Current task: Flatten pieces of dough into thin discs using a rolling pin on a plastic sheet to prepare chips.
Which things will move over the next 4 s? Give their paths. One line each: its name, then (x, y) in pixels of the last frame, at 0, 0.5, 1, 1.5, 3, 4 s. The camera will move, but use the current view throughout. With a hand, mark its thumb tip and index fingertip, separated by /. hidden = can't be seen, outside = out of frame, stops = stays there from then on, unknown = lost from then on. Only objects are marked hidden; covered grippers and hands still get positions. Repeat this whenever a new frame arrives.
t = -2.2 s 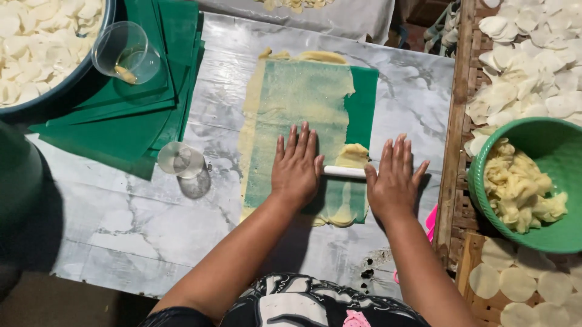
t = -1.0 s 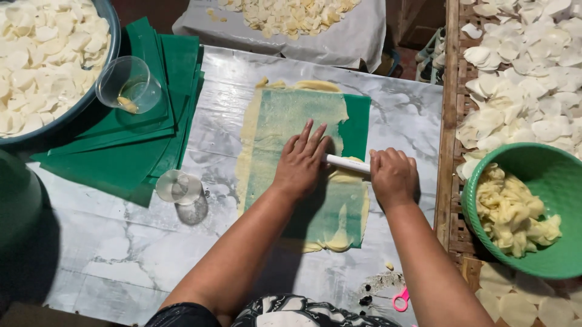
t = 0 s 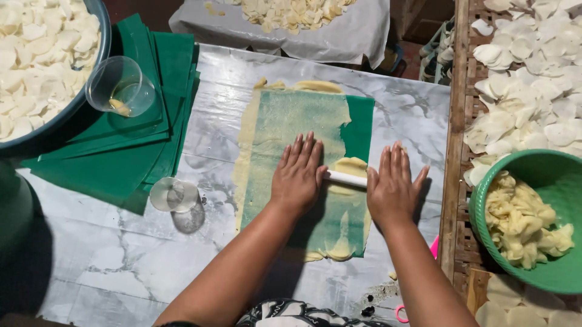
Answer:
white rolling pin: (346, 179) (343, 189) (347, 154) (346, 168) (345, 156) (351, 150)
left hand: (327, 168)/(320, 142) (317, 189)/(317, 163) (321, 129)/(317, 104) (325, 141)/(317, 118) (322, 134)/(317, 111) (326, 148)/(331, 131)
right hand: (369, 170)/(386, 148) (357, 203)/(369, 177) (370, 143)/(394, 126) (371, 156)/(391, 138) (366, 143)/(364, 131) (367, 162)/(372, 139)

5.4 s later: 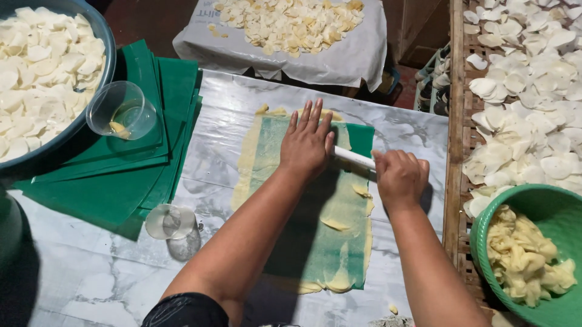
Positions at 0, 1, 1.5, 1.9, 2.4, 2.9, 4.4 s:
white rolling pin: (354, 158) (350, 165) (348, 173) (347, 164) (345, 167) (345, 194) (346, 167)
left hand: (335, 135)/(332, 114) (325, 151)/(322, 125) (319, 178)/(316, 150) (323, 160)/(315, 135) (321, 166)/(319, 142) (322, 194)/(312, 166) (320, 157)/(311, 132)
right hand: (372, 156)/(387, 168) (363, 183)/(378, 155) (365, 192)/(379, 166) (361, 172)/(381, 148) (365, 180)/(371, 154) (368, 204)/(385, 177) (358, 174)/(383, 150)

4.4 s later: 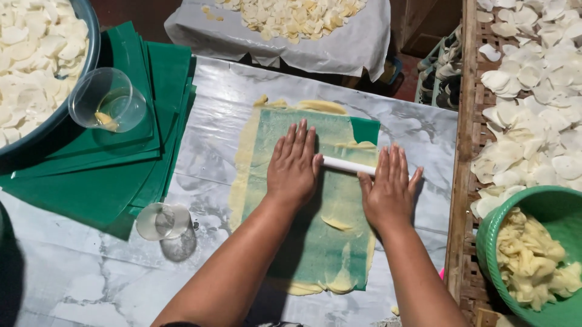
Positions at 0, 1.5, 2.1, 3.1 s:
white rolling pin: (348, 166) (344, 134) (345, 139) (345, 165)
left hand: (322, 156)/(313, 130) (324, 95)/(309, 69) (327, 122)/(314, 99) (324, 132)/(315, 101)
right hand: (360, 173)/(385, 149) (363, 105)/(383, 81) (363, 136)/(387, 115) (369, 135)/(389, 112)

